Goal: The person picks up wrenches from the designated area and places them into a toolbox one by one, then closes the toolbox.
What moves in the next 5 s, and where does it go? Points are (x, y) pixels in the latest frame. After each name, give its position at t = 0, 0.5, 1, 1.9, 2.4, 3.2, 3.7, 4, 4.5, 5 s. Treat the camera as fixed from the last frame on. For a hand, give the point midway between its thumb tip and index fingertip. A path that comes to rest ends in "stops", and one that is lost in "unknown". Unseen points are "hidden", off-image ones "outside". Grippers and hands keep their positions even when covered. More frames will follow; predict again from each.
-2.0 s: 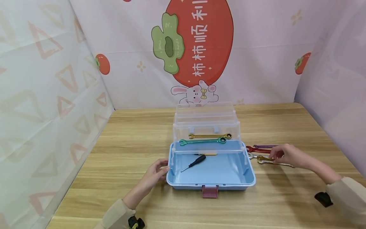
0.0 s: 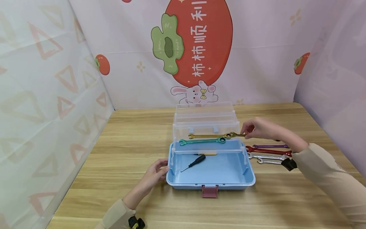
gold ratchet wrench: (246, 135) (233, 134) (224, 133) (207, 138) (208, 143) (208, 144) (207, 144) (207, 144) (213, 144) (213, 144)
right hand: (244, 137) (231, 136) (220, 135) (206, 141) (206, 146) (205, 146) (204, 146) (204, 146) (204, 145) (209, 139)

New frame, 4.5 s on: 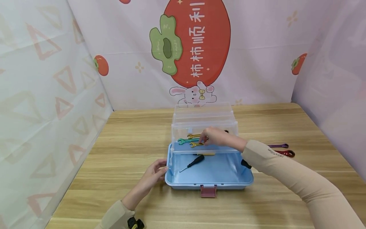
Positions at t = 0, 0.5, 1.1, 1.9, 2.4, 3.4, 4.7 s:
right hand: (202, 145) (207, 139) (220, 137) (241, 141) (255, 147) (266, 159) (267, 164)

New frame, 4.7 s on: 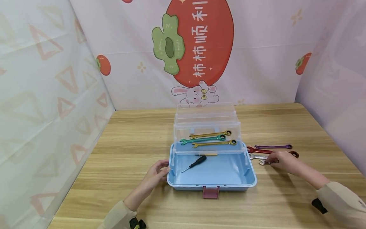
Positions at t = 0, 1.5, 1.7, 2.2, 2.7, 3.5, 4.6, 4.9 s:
small silver wrench: (271, 163) (272, 164) (272, 164) (272, 165) (273, 162) (273, 150) (249, 136) (241, 136)
right hand: (270, 165) (271, 165) (271, 166) (272, 167) (273, 163) (273, 151) (247, 138) (238, 137)

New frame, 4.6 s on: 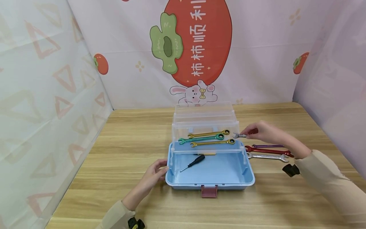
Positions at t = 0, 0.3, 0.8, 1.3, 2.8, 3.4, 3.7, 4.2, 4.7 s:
small silver wrench: (247, 135) (239, 135) (225, 136) (212, 138) (201, 147) (200, 148) (200, 149) (204, 149) (204, 149)
right hand: (245, 137) (237, 137) (224, 136) (210, 139) (197, 148) (197, 150) (197, 149) (201, 144) (212, 142)

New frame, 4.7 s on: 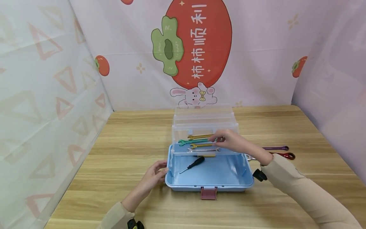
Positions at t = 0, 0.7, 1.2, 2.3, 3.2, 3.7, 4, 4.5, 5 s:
larger silver wrench: (252, 158) (252, 158) (252, 158) (252, 158) (261, 157) (261, 157) (261, 157) (265, 159) (265, 157)
right hand: (212, 144) (235, 141) (248, 144) (258, 158) (259, 161) stops

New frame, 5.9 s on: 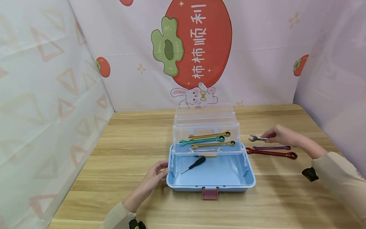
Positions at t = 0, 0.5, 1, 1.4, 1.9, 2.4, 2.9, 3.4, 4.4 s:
larger silver wrench: (268, 139) (267, 131) (263, 122) (257, 116) (245, 111) (229, 111) (216, 115) (208, 117) (202, 123)
right hand: (265, 142) (265, 133) (261, 124) (254, 118) (242, 112) (225, 112) (210, 115) (202, 119) (196, 124)

